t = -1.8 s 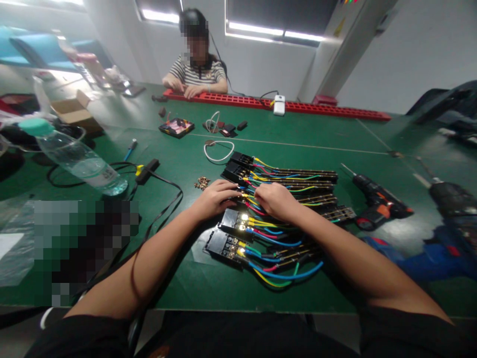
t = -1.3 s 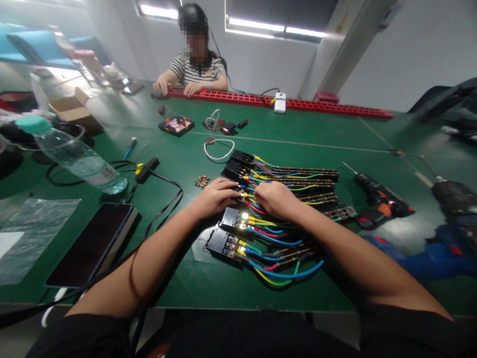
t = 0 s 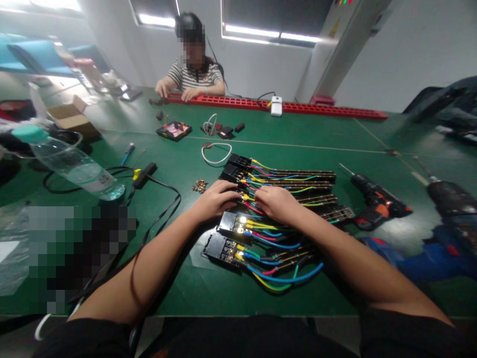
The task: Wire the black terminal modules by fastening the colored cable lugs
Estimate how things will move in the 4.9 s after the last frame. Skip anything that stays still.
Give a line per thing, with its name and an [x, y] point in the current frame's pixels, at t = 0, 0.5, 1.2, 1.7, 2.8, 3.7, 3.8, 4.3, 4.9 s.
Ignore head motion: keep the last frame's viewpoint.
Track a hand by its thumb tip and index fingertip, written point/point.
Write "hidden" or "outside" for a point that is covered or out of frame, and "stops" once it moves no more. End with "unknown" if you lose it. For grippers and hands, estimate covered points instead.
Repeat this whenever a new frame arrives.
left hand: [235, 202]/[241, 197] [235, 203]/[244, 194] [235, 203]/[243, 194] [235, 202]/[242, 194] [235, 202]/[243, 195] [234, 203]/[243, 196] [234, 204]/[242, 195] [225, 194]/[237, 188] [200, 186]/[200, 183]
right hand: [258, 201]/[258, 202] [255, 201]/[257, 202] [255, 202]/[258, 203] [272, 203]/[273, 201] [257, 214]/[260, 218] [263, 207]/[265, 209] [263, 208]/[265, 210] [259, 211]/[263, 215] [259, 211]/[264, 214]

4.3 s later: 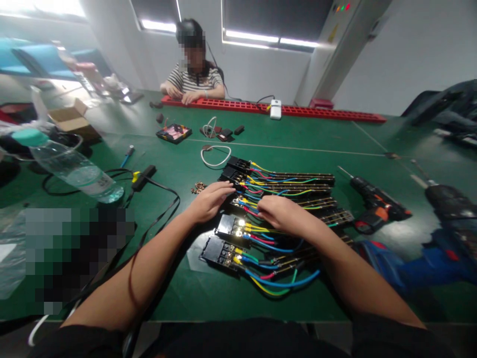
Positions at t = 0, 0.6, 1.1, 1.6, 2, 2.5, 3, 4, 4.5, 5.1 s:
left hand: [223, 197]/[236, 191] [199, 189]/[200, 186] [202, 187]/[196, 191] [200, 186]/[196, 189] [202, 180]/[200, 183] [217, 186]/[215, 184] [225, 191]/[225, 187] [232, 198]/[233, 198] [233, 199]/[236, 201] [234, 203]/[238, 191]

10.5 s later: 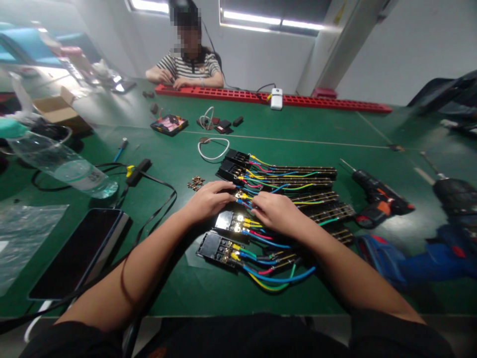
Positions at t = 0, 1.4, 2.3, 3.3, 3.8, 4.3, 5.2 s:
right hand: [253, 210]/[255, 208] [255, 207]/[257, 210] [253, 207]/[254, 209] [254, 207]/[256, 209] [254, 208]/[256, 209] [255, 213]/[258, 215] [264, 214]/[267, 205]

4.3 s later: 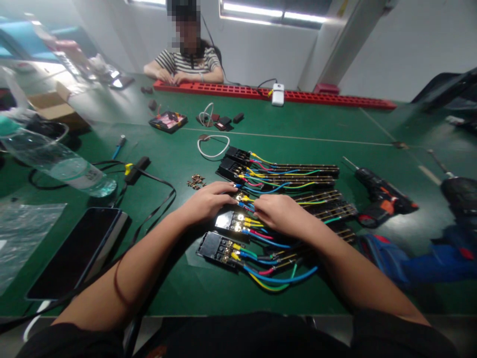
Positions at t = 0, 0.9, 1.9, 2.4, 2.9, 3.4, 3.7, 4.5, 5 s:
colored cable bundle with lugs: [250, 204] [256, 206] [261, 205] stops
left hand: [229, 203]/[236, 204] [226, 204]/[236, 201] [229, 208]/[239, 200] [196, 182]/[199, 175] [207, 182]/[206, 183] [221, 181]/[221, 183] [229, 177]/[229, 181] [224, 178]/[225, 178] [224, 178]/[225, 179]
right hand: [256, 212]/[258, 214] [264, 213]/[268, 204] [264, 218]/[272, 213] [264, 217]/[272, 212] [267, 213]/[269, 206] [272, 195]/[272, 179] [270, 195]/[273, 182] [271, 194]/[274, 188] [250, 176]/[253, 178]

